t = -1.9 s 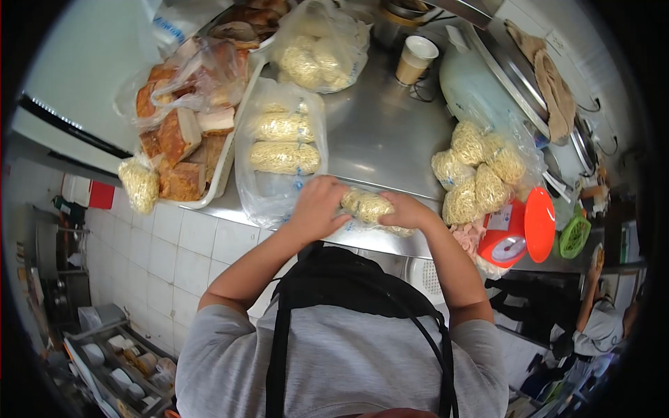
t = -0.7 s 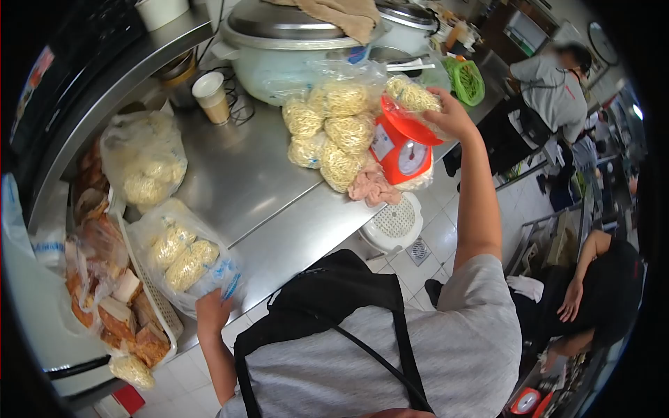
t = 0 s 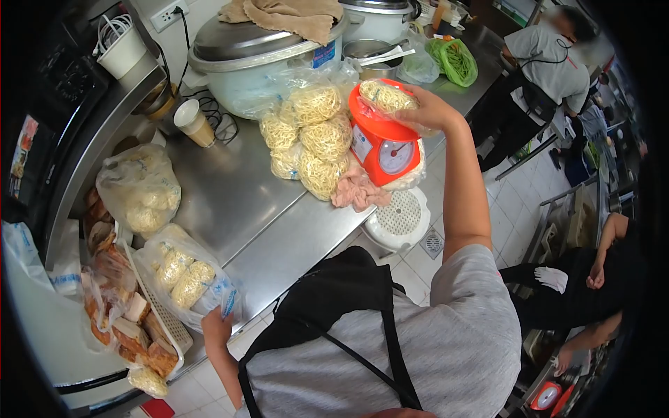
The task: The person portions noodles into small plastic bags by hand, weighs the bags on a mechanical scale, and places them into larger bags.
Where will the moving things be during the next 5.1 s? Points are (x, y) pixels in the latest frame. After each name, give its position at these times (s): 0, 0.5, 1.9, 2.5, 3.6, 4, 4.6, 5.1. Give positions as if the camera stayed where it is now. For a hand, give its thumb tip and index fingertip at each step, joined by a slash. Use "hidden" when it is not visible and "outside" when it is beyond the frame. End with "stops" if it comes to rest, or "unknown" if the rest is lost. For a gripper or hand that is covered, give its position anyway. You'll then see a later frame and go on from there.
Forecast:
small clear bag of noodles: (389, 99) (391, 99) (402, 102) (391, 107) (306, 169) (261, 231) (274, 228) (275, 227)
left hand: (231, 314)/(225, 311) (232, 314)/(225, 313) (232, 315)/(225, 312) (234, 309)/(215, 298) (293, 232)/(296, 216) (231, 242)/(246, 232) (228, 241)/(239, 238) (218, 225)/(227, 225)
right hand: (397, 116)/(403, 87) (393, 121)/(395, 81) (397, 97)/(405, 67) (424, 112)/(435, 85) (349, 182)/(331, 139) (280, 245)/(256, 215) (262, 213)/(252, 226) (279, 245)/(269, 213)

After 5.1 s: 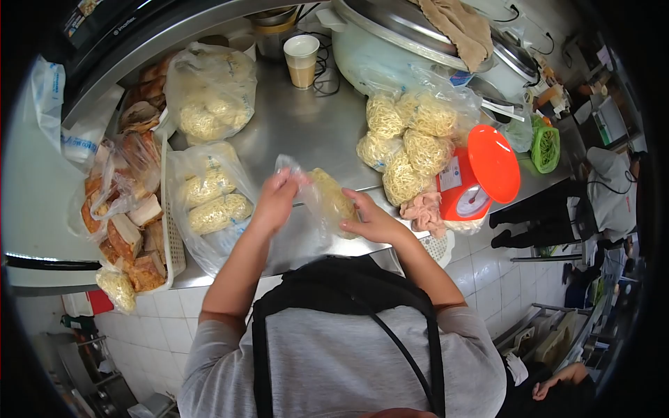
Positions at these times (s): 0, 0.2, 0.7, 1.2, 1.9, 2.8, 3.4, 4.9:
small clear bag of noodles: (328, 201) (328, 164) (321, 96) stops
small clear bag of noodles: (429, 114) (429, 114) (449, 115) (349, 165) (321, 201) (508, 157) (511, 160) (339, 195)
left hand: (295, 176)/(304, 181) (324, 107)/(329, 110) (307, 93)/(311, 95) (334, 163)/(324, 137) (295, 214)/(290, 212) (537, 111)/(527, 97) (534, 129)/(542, 113) (309, 189)/(321, 189)
right hand: (341, 226)/(345, 190) (352, 210)/(360, 175) (418, 93)/(446, 83) (362, 146)/(366, 144) (355, 217)/(354, 210) (561, 155)/(559, 151) (557, 171)/(557, 159) (346, 176)/(338, 174)

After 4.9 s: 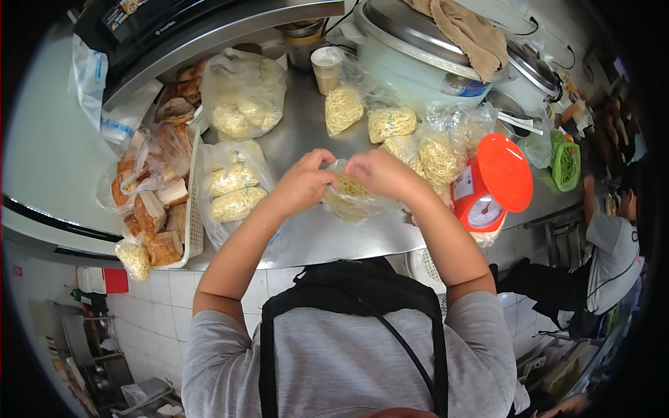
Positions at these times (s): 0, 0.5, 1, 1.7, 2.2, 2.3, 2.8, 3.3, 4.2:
small clear bag of noodles: (352, 195) (354, 192) (356, 194) (352, 186) (350, 183) (350, 183) (350, 183) (350, 183) (324, 158)
pinch of loose noodle strands: hidden hidden hidden (365, 128) outside outside outside hidden hidden
left hand: (321, 183)/(332, 183) (319, 185)/(327, 186) (333, 185)/(341, 179) (337, 164)/(342, 153) (366, 111)/(371, 96) (362, 78)/(357, 55) (340, 75)/(339, 75) (329, 70)/(329, 62) (278, 141)/(269, 144)
right hand: (355, 173)/(349, 172) (359, 170)/(361, 169) (362, 179)/(365, 175) (368, 125)/(366, 118) outside outside outside (337, 45)/(343, 43) (373, 165)/(366, 163)

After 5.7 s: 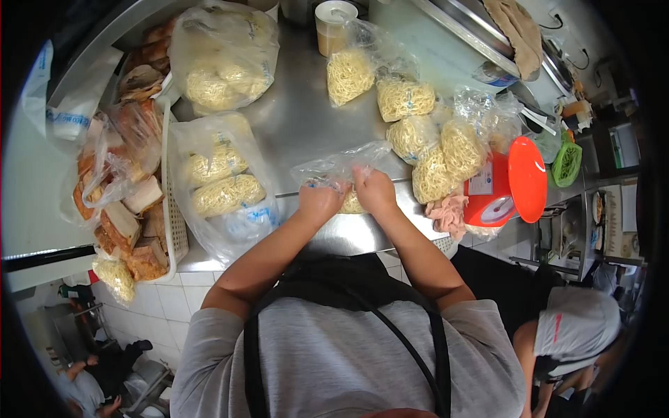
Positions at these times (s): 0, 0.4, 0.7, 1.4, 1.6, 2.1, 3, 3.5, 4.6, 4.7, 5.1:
small clear bag of noodles: (348, 194) (346, 187) (345, 203) (353, 172) (354, 176) (327, 183) (226, 227) stops
small clear bag of noodles: (406, 98) (406, 98) (406, 98) (406, 98) (406, 98) (406, 98) (406, 98) (400, 99) (550, 193) stops
left hand: (347, 187)/(341, 186) (346, 171)/(333, 161) (344, 220)/(329, 191) (344, 163)/(333, 166) (338, 161)/(323, 158) (304, 196)/(319, 197) (207, 263)/(209, 253) (231, 274)/(218, 245) (341, 237)/(349, 213) (349, 242)/(359, 219) (360, 245)/(371, 222)
right hand: (355, 170)/(358, 180) (352, 152)/(362, 167) (353, 177)/(362, 189) (369, 156)/(378, 167) (374, 162)/(383, 161) (358, 161)/(321, 148) (227, 187)/(225, 166) (407, 77)/(417, 78) (578, 174)/(574, 172) (575, 171)/(576, 169) (583, 174)/(587, 171)

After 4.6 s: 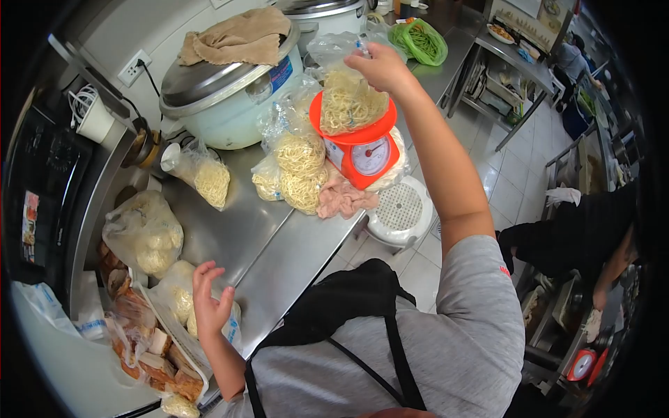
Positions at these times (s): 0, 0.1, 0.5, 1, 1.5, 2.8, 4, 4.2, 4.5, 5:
small clear bag of noodles: (352, 101) (353, 100) (354, 97) (276, 156) (233, 245) (223, 251) (200, 251) (219, 249) (151, 267) (237, 275)
left hand: (230, 289)/(221, 273) (234, 288)/(225, 272) (242, 285)/(234, 268) (167, 201)/(207, 199) (226, 253)/(223, 256) (195, 242)/(197, 242) (191, 243)/(190, 228) (199, 268)/(202, 270) (128, 280)/(121, 287) (199, 289)/(198, 298)
right hand: (347, 58)/(358, 58) (343, 61)/(363, 51) (345, 53)/(375, 37) (221, 101)/(222, 101) (240, 242)/(235, 234) (130, 176)/(130, 171) (210, 225)/(203, 228) (238, 196)/(240, 193) (187, 200)/(182, 194) (265, 266)/(236, 221)

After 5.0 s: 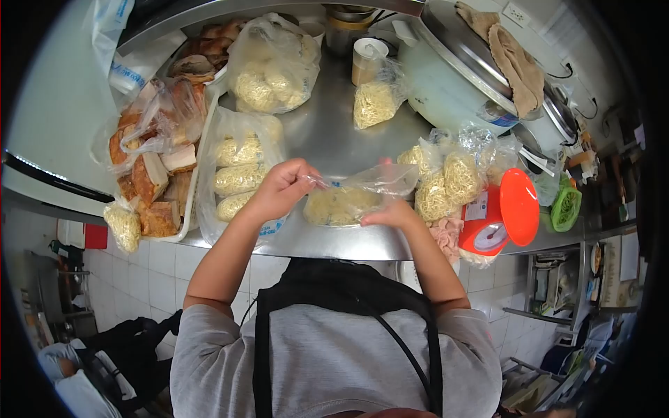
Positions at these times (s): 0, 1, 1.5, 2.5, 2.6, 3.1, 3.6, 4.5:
small clear bag of noodles: (344, 203) (531, 208) (531, 209) (353, 191) (356, 195) (355, 184) (347, 177) (358, 178)
left hand: (313, 180)/(303, 186) (498, 174)/(500, 162) (499, 188)/(499, 173) (351, 208)/(350, 202) (353, 192)/(347, 193) (344, 165)/(339, 167) (342, 186)/(333, 170) (338, 188)/(336, 170)
right hand: (360, 218)/(383, 163) (550, 210)/(552, 206) (548, 214)/(558, 205) (369, 206)/(367, 200) (368, 187)/(367, 184) (361, 162)/(368, 165) (363, 176)/(361, 168) (370, 162)/(366, 160)

